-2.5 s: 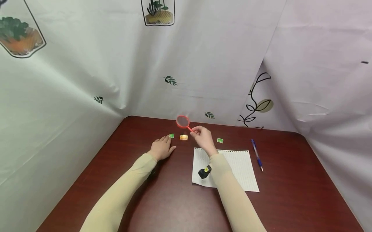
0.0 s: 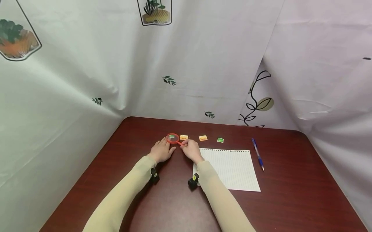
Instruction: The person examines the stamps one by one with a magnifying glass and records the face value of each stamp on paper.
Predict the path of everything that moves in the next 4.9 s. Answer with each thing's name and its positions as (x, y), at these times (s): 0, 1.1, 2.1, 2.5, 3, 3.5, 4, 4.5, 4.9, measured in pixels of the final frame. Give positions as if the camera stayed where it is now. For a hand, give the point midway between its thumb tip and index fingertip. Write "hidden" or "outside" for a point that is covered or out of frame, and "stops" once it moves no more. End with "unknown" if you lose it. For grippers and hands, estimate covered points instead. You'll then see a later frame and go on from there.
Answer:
red magnifying glass: (176, 141) (210, 132) (274, 146) (278, 156) stops
right hand: (178, 147) (211, 138) (278, 154) (284, 164) (282, 166) (272, 160) (264, 163) (259, 166) (258, 167)

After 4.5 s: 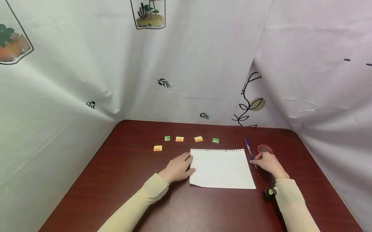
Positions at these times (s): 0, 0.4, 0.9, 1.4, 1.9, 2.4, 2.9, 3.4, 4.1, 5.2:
blue ballpoint pen: (251, 153) (248, 153) (249, 150) (246, 138) (243, 134) (239, 134) (240, 140) (232, 145) (222, 146) (220, 146)
right hand: (253, 164) (252, 165) (253, 161) (247, 149) (242, 145) (235, 146) (228, 147) (220, 151) (211, 154) (209, 154)

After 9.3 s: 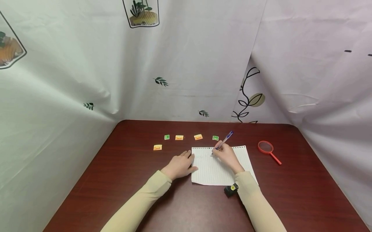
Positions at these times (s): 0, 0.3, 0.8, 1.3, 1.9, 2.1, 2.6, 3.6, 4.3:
blue ballpoint pen: (222, 144) (222, 144) (220, 145) (222, 143) (229, 138) (232, 137) (243, 139) (262, 148) (257, 152)
right hand: (212, 151) (212, 151) (211, 153) (212, 152) (220, 145) (224, 146) (237, 149) (259, 158) (258, 162)

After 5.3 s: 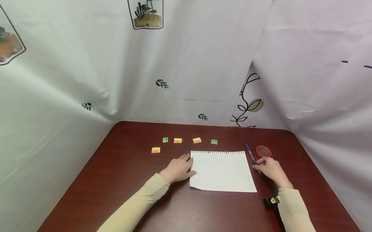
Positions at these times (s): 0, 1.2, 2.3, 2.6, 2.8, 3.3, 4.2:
right hand: (256, 168) (255, 168) (258, 164) (265, 159) (268, 157) (270, 159) (270, 162)

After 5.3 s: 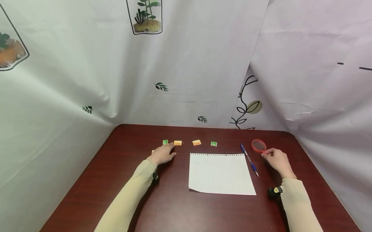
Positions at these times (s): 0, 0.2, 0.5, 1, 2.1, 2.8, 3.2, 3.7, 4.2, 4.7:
red magnifying glass: (262, 150) (257, 144) (246, 137) (223, 128) (188, 139) (184, 145) stops
right hand: (264, 157) (258, 151) (246, 142) (221, 134) (185, 144) (182, 150) stops

